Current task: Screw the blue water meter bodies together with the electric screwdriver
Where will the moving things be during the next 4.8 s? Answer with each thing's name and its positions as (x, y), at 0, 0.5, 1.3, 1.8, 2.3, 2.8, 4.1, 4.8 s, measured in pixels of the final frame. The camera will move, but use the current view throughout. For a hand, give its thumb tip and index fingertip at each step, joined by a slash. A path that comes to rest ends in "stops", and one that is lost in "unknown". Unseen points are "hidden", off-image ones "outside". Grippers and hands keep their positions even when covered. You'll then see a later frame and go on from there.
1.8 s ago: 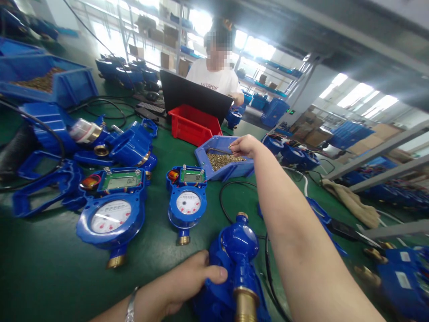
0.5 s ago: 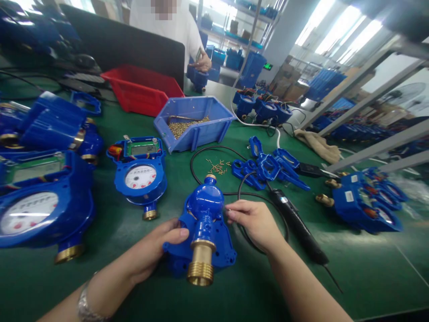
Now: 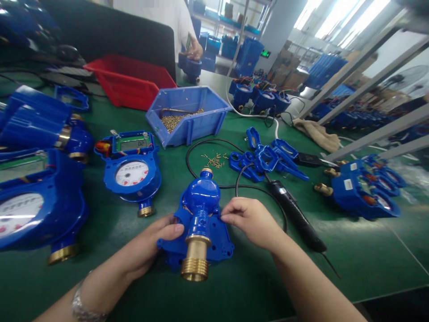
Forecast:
left hand: (188, 223)/(196, 220) (188, 224)/(197, 219) (186, 223)/(195, 222) (186, 225)/(197, 220) (185, 224)/(190, 225) (185, 221)/(191, 218) (206, 225)/(208, 215) (195, 226)/(200, 219)
right hand: (222, 218)/(221, 221) (213, 223)/(220, 217) (218, 174)/(218, 173) (227, 249)/(230, 253) (212, 172)/(214, 173) (225, 169)/(222, 164) (227, 265)/(208, 256) (286, 210)/(289, 190)

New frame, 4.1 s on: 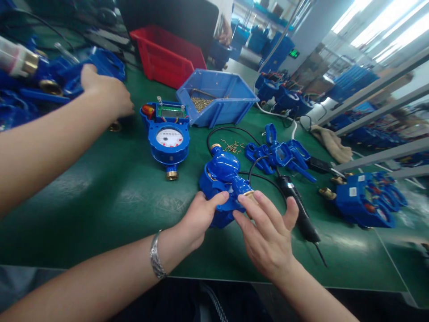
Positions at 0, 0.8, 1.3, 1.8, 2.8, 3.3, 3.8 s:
blue water meter with brass fittings: (225, 184) (223, 194) (227, 195) stops
black electric screwdriver: (298, 209) (299, 204) (406, 195) (365, 174) (309, 145) (356, 154) (351, 189)
left hand: (230, 192)/(228, 189) (221, 192)/(220, 191) (223, 193)/(221, 193) (222, 190)/(218, 191) (223, 192)/(217, 188) (224, 193)/(221, 192) (222, 193)/(221, 191)
right hand: (248, 222)/(232, 214) (292, 202)/(298, 187) (427, 187)/outside unknown

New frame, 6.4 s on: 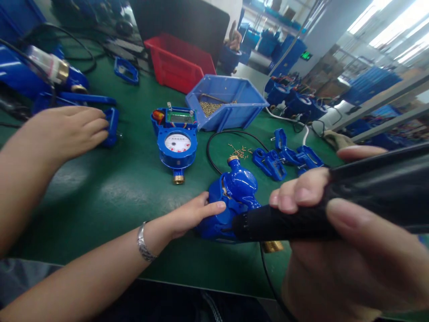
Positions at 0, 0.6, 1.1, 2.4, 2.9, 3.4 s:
blue water meter with brass fittings: (235, 204) (230, 199) (236, 205) (257, 226) stops
black electric screwdriver: hidden (279, 175) hidden hidden hidden (391, 215)
left hand: (229, 202)/(225, 197) (226, 204)/(225, 196) (236, 211)/(235, 203) (240, 207)/(245, 213) (244, 211)/(243, 217) (243, 220)/(229, 195)
right hand: (337, 197)/(343, 157) (276, 186)/(286, 164) (291, 205)/(306, 168) unknown

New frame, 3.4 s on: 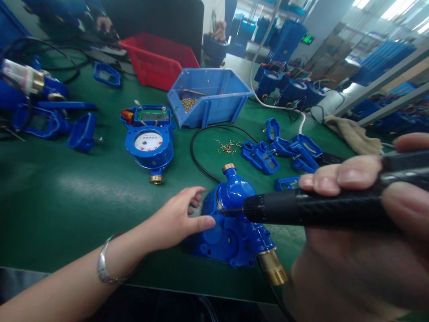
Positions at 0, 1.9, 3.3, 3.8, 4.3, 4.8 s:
blue water meter with brass fittings: (232, 224) (211, 201) (213, 223) (219, 227) (225, 226) (239, 246)
black electric screwdriver: (342, 201) (334, 188) (287, 206) stops
left hand: (215, 216)/(208, 191) (190, 209)/(182, 196) (207, 215)/(212, 198) (220, 231)/(223, 211) (274, 314)/(264, 257) (190, 284)/(194, 287)
right hand: (410, 191)/(392, 131) (315, 167)/(326, 168) (245, 218)/(233, 197) (248, 208)/(235, 195) (256, 225)/(240, 209) (272, 241)/(248, 216)

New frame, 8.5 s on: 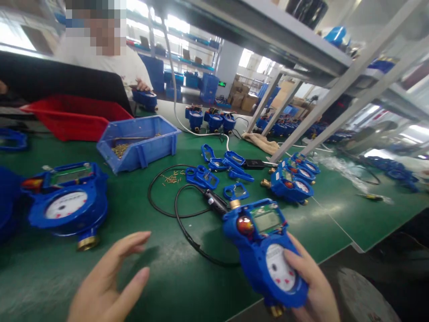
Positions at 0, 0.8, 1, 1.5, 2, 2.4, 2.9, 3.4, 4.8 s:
blue water meter with brass fittings: (267, 253) (119, 259) (113, 259) (122, 298) (122, 298) (122, 298) (122, 298) (122, 298) (140, 262)
blue plastic display cover with window: (206, 176) (206, 176) (204, 175) (209, 164) (173, 209) (173, 225) (178, 224) (202, 202) (142, 227)
left hand: (146, 265)/(145, 231) (135, 246)/(131, 213) (130, 246)/(128, 224) (142, 241)/(144, 223) (174, 229)/(149, 171) (159, 208)/(161, 181) (178, 275)/(181, 233) (76, 235)/(70, 223) (116, 240)/(130, 218)
right hand: (281, 248)/(275, 228) (202, 188)/(207, 180) (202, 178)/(205, 171) (206, 166)/(208, 166) (187, 203)/(152, 215) (186, 215)/(149, 228) (196, 211)/(163, 221) (208, 215)/(187, 199) (146, 246)/(133, 217)

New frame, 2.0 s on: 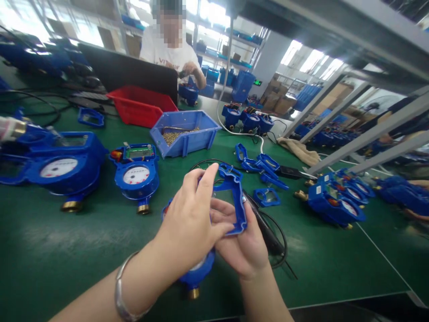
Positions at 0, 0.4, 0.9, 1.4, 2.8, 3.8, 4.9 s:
blue water meter with brass fittings: (194, 261) (194, 261) (194, 261) (194, 261) (190, 238) stops
blue plastic display cover with window: (225, 200) (225, 214) (229, 215) (257, 200) (189, 209) stops
left hand: (225, 218)/(215, 162) (216, 196)/(220, 172) (235, 259)/(238, 223) (156, 202)/(154, 192) (177, 214)/(180, 199) (183, 218)/(182, 198) (182, 216)/(177, 201)
right hand: (242, 197)/(213, 200) (243, 208)/(214, 211) (248, 207)/(222, 208) (273, 214)/(245, 194) (194, 226)/(186, 199) (196, 189)/(189, 199) (197, 188)/(192, 200)

